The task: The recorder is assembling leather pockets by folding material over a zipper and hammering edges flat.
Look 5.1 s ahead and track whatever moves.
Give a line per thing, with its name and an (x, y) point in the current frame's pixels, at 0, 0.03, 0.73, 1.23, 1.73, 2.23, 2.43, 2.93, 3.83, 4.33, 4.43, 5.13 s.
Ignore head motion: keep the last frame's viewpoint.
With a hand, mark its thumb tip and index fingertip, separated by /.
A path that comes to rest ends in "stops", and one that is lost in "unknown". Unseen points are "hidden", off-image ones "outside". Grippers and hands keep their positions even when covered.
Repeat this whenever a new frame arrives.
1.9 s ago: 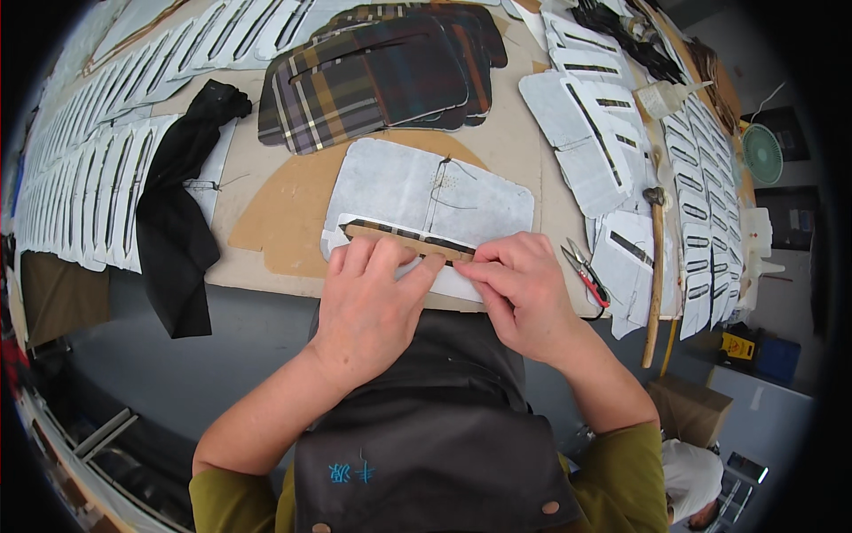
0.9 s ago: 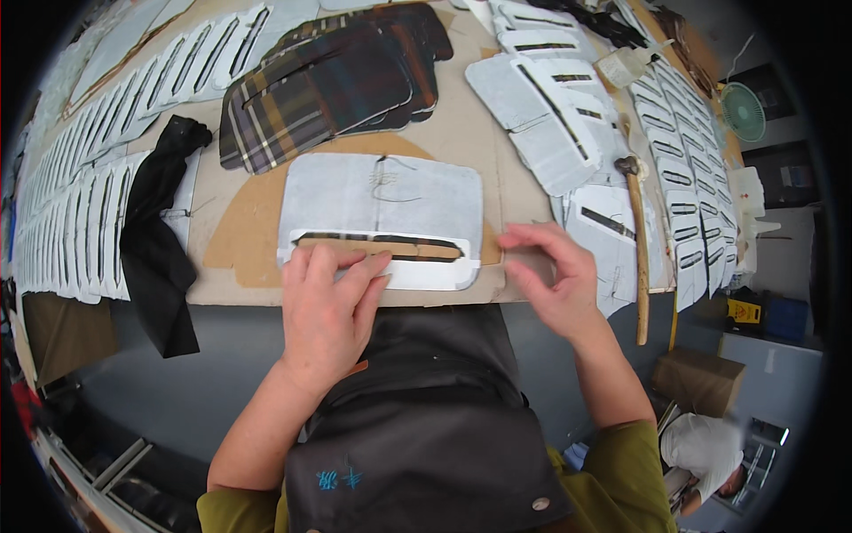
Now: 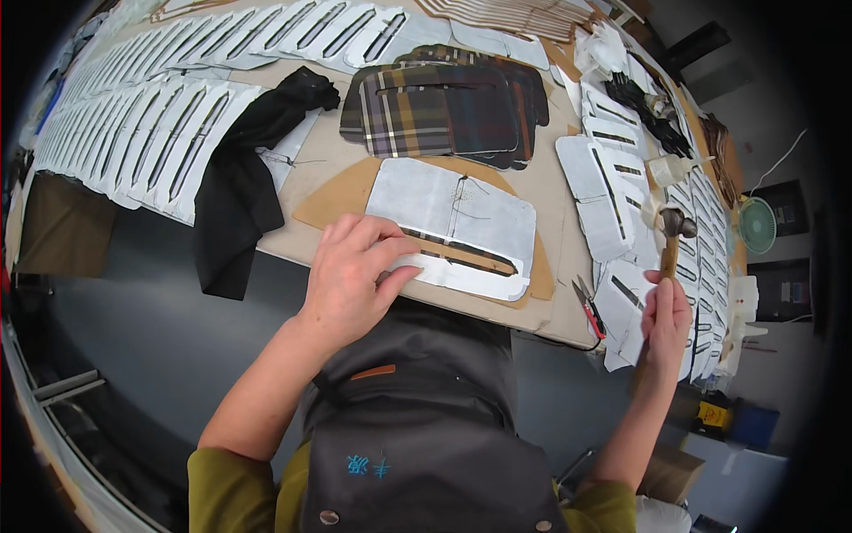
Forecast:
plaid pocket panel with white backing: (450, 227) (451, 227) (448, 204) (452, 201) (462, 199) (448, 196) (445, 192) (444, 190) (441, 190) (446, 196) (453, 201) (496, 239)
wooden-handled hammer with wrapped head: (667, 270) (662, 273) (520, 271) (557, 231) (562, 238) stops
left hand: (407, 272)/(411, 252) (407, 272)/(412, 251) (412, 272)/(414, 245) (406, 266)/(412, 240) (448, 243)/(445, 238) (436, 248)/(444, 235) (437, 249)/(443, 236) (437, 247)/(442, 237) (367, 251)/(372, 232) (373, 264)/(375, 243) (371, 276)/(378, 239) (383, 162)/(392, 173)
right hand: (662, 280)/(645, 279) (653, 280)/(634, 281) (537, 280)/(543, 287) (548, 254)/(554, 256) (475, 251)/(472, 225) (470, 249)/(473, 243) (468, 248)/(471, 243) (469, 245)/(467, 241) (456, 264)/(453, 239) (423, 266)/(404, 242) (446, 278)/(434, 244) (538, 227)/(532, 236)

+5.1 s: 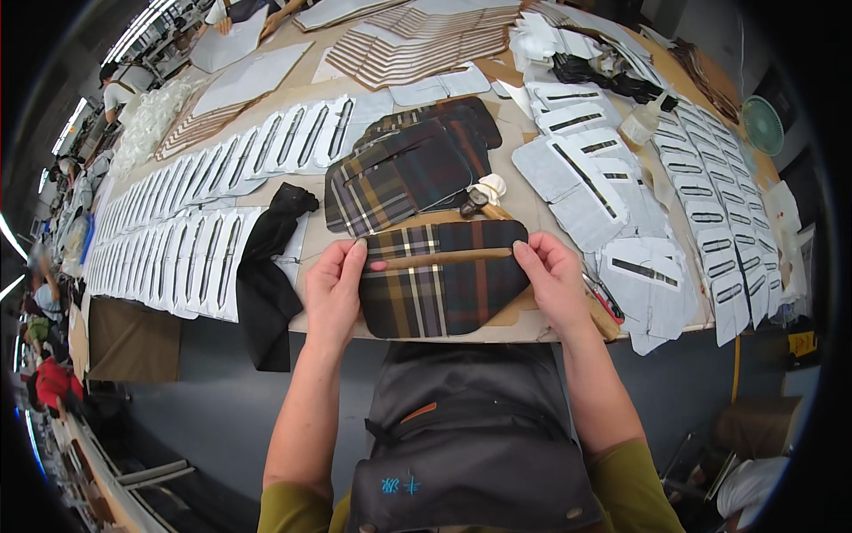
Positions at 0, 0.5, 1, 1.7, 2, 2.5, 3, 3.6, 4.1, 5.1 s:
plaid pocket panel with white backing: (442, 278) (442, 255) (397, 176) stops
left hand: (360, 244)/(372, 250) (360, 213)/(375, 221) (347, 174)/(340, 156) (399, 190)/(477, 157) (403, 198)/(478, 166) (373, 198)/(469, 162) (404, 213)/(499, 192) (424, 223)/(433, 279) (432, 224)/(435, 283) (436, 232)/(443, 288)
right hand: (513, 247)/(512, 257) (522, 238)/(523, 245) (508, 260)/(511, 245) (444, 294)/(459, 220) (450, 289)/(459, 227) (460, 306)/(459, 237) (460, 316)/(463, 244) (447, 314)/(448, 265) (449, 313)/(449, 255) (468, 312)/(471, 260)

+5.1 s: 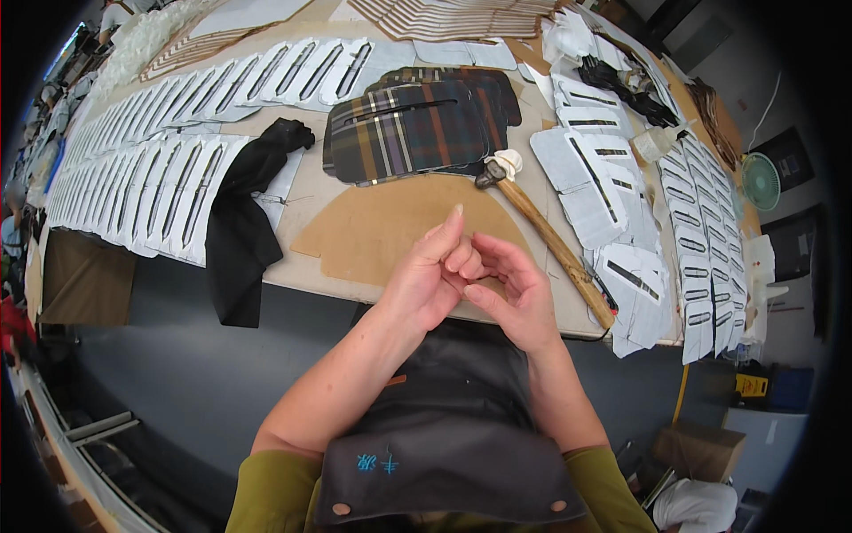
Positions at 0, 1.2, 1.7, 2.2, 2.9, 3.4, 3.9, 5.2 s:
plaid pocket panel with white backing: (579, 184) (579, 184) (579, 184) (579, 179) (517, 189) (453, 251) (475, 233) (427, 265)
plaid pocket panel with white backing: hidden hidden hidden hidden hidden (496, 191) (555, 183) (563, 175)
left hand: (444, 199)/(442, 259) (439, 207)/(440, 256) (440, 244)/(422, 293) (480, 323)/(487, 269) (316, 204)/(405, 193) (450, 326)/(459, 290) (464, 329)/(481, 286) (453, 313)/(463, 282)
right hand: (463, 289)/(473, 235) (542, 260)/(548, 275) (633, 301)/(645, 273) (575, 245)/(575, 207) (574, 241)/(549, 219) (490, 224)/(495, 181) (567, 171)/(572, 165) (433, 220)/(447, 230)

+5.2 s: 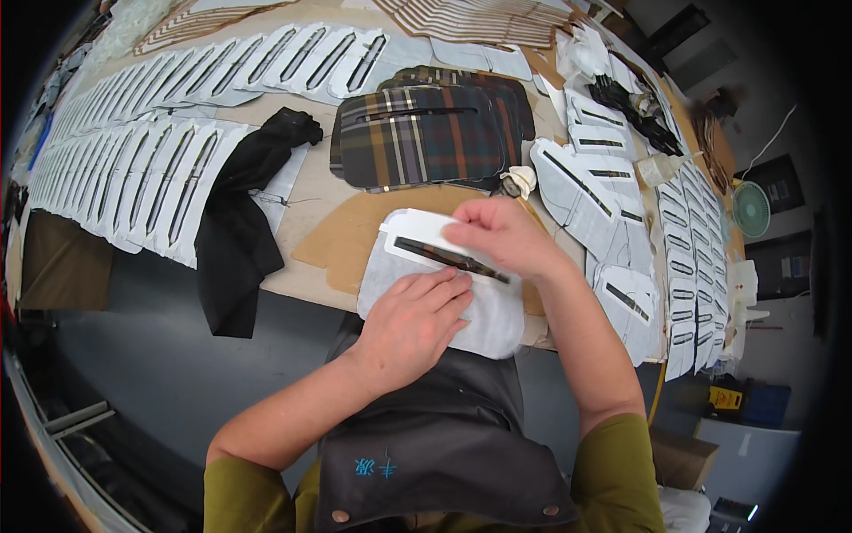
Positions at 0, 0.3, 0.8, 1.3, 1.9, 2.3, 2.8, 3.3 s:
left hand: (459, 327)/(472, 297) (455, 324)/(468, 297) (478, 321)/(477, 287) (486, 308)/(485, 277) (481, 309)/(476, 299) (478, 312)/(480, 304) (469, 309)/(470, 299) (434, 295)/(429, 288)
right hand: (447, 231)/(459, 241) (465, 236)/(481, 248) (463, 247)/(474, 259) (469, 238)/(481, 260) (511, 301)/(496, 302) (504, 298)/(494, 298) (513, 311)/(504, 309) (446, 311)/(446, 284)

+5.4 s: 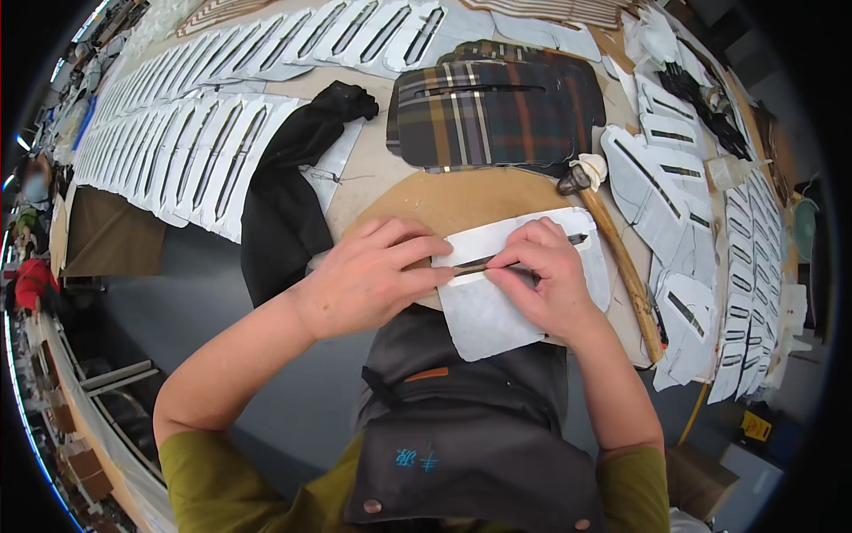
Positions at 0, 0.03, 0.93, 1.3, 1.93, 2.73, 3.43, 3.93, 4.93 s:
plaid pocket panel with white backing: (519, 282) (522, 281) (488, 262) (488, 261) (486, 262) (489, 272) stops
left hand: (418, 288)/(446, 280) (416, 286)/(444, 275) (441, 251)/(447, 227) (452, 250)/(461, 229) (451, 258)/(458, 234) (497, 288)/(510, 248) (499, 290)/(511, 260) (497, 287)/(516, 263) (515, 301)/(539, 275)
right hand: (494, 276)/(498, 269) (495, 272)/(500, 266) (468, 258)/(463, 245) (475, 247)/(475, 241) (478, 263)/(478, 250) (523, 275)/(520, 263) (533, 289)/(523, 270) (544, 291)/(534, 275) (567, 303)/(554, 283)

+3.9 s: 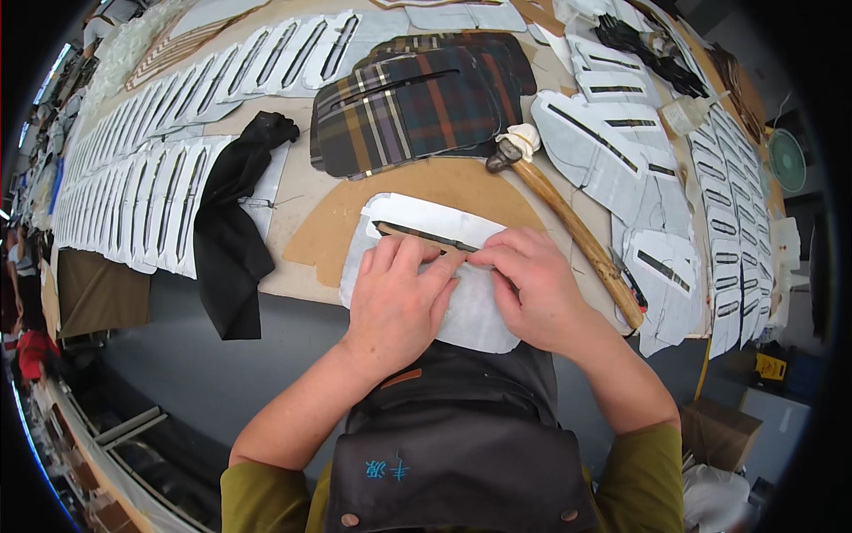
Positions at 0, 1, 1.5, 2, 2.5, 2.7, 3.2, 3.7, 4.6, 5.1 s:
plaid pocket panel with white backing: (437, 270) (439, 272) (434, 269) (442, 273) (437, 269) (440, 268) (440, 273) (437, 270) (454, 236) (448, 232)
left hand: (448, 284)/(462, 256) (470, 294)/(490, 264) (468, 294)/(476, 280) (406, 285)/(400, 263) (409, 288)/(392, 256) (402, 286)/(397, 244) (399, 284)/(399, 251) (445, 299)/(440, 277) (403, 287)/(404, 265) (397, 273)/(391, 237)
right hand: (499, 279)/(482, 265) (527, 287)/(506, 269) (518, 289)/(494, 265) (438, 271)/(413, 239) (439, 254)/(410, 226) (481, 272)/(458, 239) (482, 276)/(467, 249) (461, 263)/(454, 249) (482, 276)/(483, 255) (449, 285)/(456, 261)

